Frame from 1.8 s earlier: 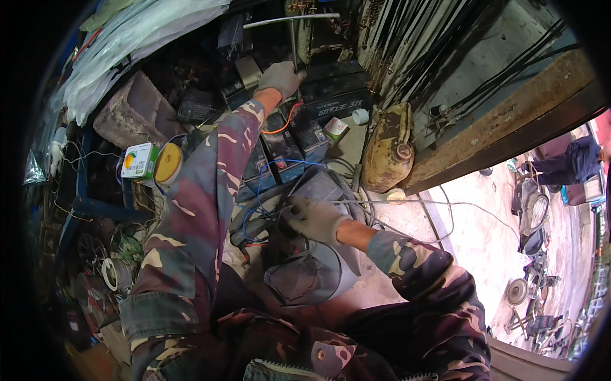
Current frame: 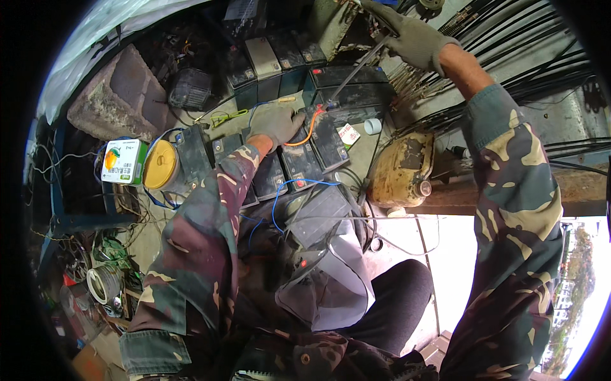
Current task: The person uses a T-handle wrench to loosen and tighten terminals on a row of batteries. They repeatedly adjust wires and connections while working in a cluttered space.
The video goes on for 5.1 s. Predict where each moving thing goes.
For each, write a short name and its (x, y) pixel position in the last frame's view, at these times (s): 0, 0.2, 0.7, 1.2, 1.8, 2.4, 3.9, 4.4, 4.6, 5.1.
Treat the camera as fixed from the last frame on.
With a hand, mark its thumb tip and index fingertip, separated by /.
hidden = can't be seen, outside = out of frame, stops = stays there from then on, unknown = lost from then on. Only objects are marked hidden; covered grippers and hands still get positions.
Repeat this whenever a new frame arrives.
metal T-handle wrench: (361, 66) (351, 67) (349, 68) (422, 99) (401, 251) (429, 256) (431, 271) (429, 270) (431, 272) (428, 278)
left hand: (303, 115)/(289, 121) (303, 115)/(288, 121) (303, 116)/(288, 120) (303, 114)/(287, 119) (324, 103)/(316, 95) (320, 100)/(318, 97) (311, 95)/(311, 84) (312, 99)/(312, 91) (314, 104)/(315, 97) (311, 101)/(310, 99)
right hand: (378, 37)/outside (367, 26)/(372, 11) (352, 26)/(362, 24) (441, 91)/(434, 80) (448, 245)/(438, 235) (463, 260)/(457, 249) (455, 264)/(447, 262) (455, 266)/(448, 262) (456, 268)/(448, 265) (451, 271)/(449, 259)

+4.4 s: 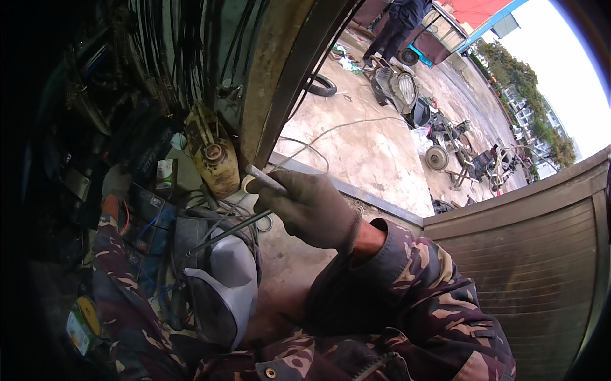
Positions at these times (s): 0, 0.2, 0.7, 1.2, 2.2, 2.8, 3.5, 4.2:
metal T-handle wrench: (241, 226) (244, 227) (244, 236) (231, 221) (199, 233) (233, 272) stops
left hand: (125, 172)/(123, 167) (129, 175)/(128, 168) (129, 174)/(129, 172) (126, 222)/(130, 220) (169, 194)/(178, 166) (276, 219)/(297, 166) (285, 226)/(305, 167) (254, 232)/(264, 193)
right hand: (264, 196)/(264, 197) (265, 198)/(267, 200) (263, 206)/(257, 194) (274, 183)/(260, 178) (209, 251)/(206, 237) (249, 281)/(240, 268) (245, 287)/(243, 267) (244, 285)/(243, 265)

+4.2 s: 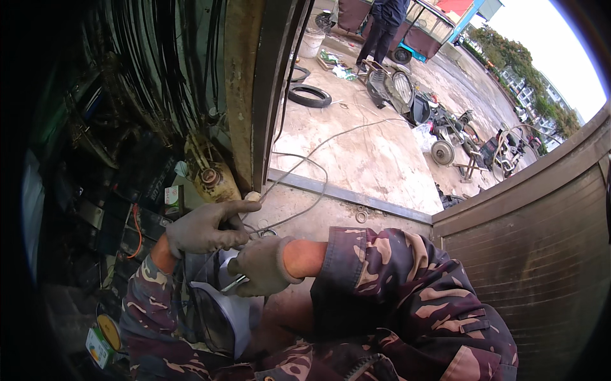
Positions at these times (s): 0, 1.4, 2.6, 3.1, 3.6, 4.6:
metal T-handle wrench: (234, 283) (182, 223) (98, 190) (102, 185) (99, 186) (104, 188)
left hand: (246, 244)/(256, 208) (159, 200)/(190, 202) (63, 166)/(80, 148) (69, 158)/(88, 141) (68, 161)/(86, 142) (90, 150)/(87, 137)
right hand: (243, 294)/(244, 276) (210, 218)/(218, 188) (261, 308)/(246, 295) (260, 305)/(243, 292) stops

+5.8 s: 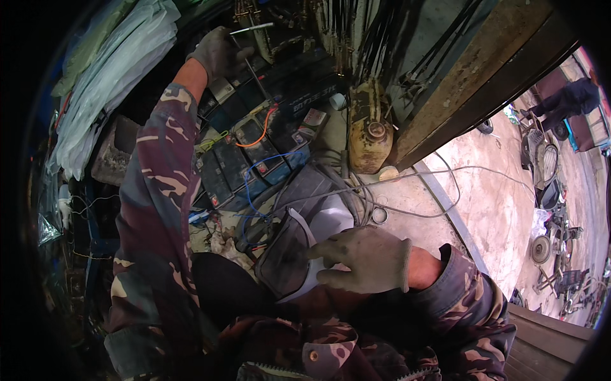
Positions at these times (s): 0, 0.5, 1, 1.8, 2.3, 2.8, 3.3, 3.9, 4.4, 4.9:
metal T-handle wrench: (250, 67) (244, 70) (241, 75) (251, 65) (245, 65) (246, 73) (248, 67) (257, 76) (263, 28) (266, 68)
left hand: (235, 28)/(246, 38) (217, 31)/(230, 29) (221, 36)/(220, 27) (238, 31)/(242, 24) (240, 36)/(240, 38) (229, 21)/(233, 26) (237, 32)/(243, 24) (245, 32)/(242, 20) (257, 34)/(249, 27) (272, 30)/(270, 39)
right hand: (326, 277)/(314, 255) (314, 271)/(309, 254) (316, 270)/(309, 248) (313, 270)/(308, 249) (315, 276)/(308, 255) (317, 273)/(309, 255) (314, 272)/(313, 255) (316, 272)/(311, 257) (324, 289)/(317, 264) (329, 289)/(322, 265)

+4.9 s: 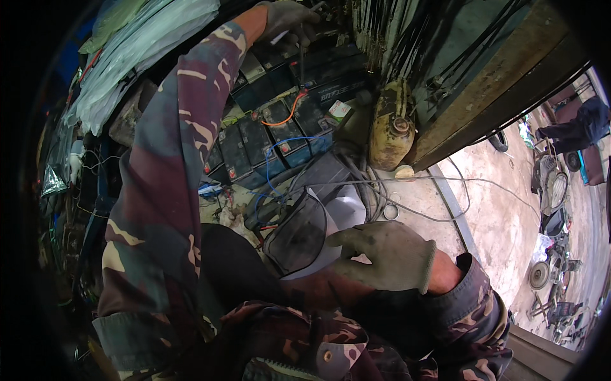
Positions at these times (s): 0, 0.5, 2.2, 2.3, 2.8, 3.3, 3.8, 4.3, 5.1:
metal T-handle wrench: (302, 53) (288, 59) (324, 105) (340, 119) (359, 102) (331, 127) (344, 124) (340, 121) (326, 144)
left hand: (313, 18)/(309, 27) (281, 24)/(296, 25) (316, 101)/(311, 108) (337, 115)/(333, 121) (351, 102)/(364, 104) (353, 113)/(358, 112) (369, 160)/(377, 148) (394, 202)/(411, 185) (406, 245)/(448, 222)
right hand: (341, 267)/(336, 244) (341, 267)/(336, 243) (345, 216)/(349, 197) (362, 196)/(373, 176) (377, 166)/(374, 170) (368, 189)/(369, 195) (367, 201)/(356, 198) (363, 212)/(347, 216) (347, 248)/(327, 264)

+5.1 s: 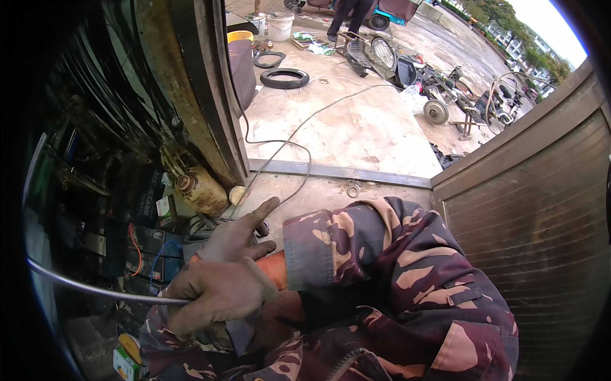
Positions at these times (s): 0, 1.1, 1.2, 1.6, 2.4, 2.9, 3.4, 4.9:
metal T-handle wrench: (113, 294) (113, 290) (114, 289) (117, 263) (327, 106) (352, 127) (381, 164) (404, 149)
left hand: (270, 250)/(275, 200) (243, 263)/(249, 243) (242, 263)/(248, 243) (239, 265)/(244, 247) (237, 266)/(240, 247) (234, 266)/(237, 246) stops
right hand: (173, 327)/(194, 339) (180, 328)/(194, 331) (181, 327)/(194, 330) (169, 302)/(181, 308) (320, 111)/(303, 113) (340, 138)/(342, 139) (375, 170)/(373, 170) (400, 161)/(399, 164)

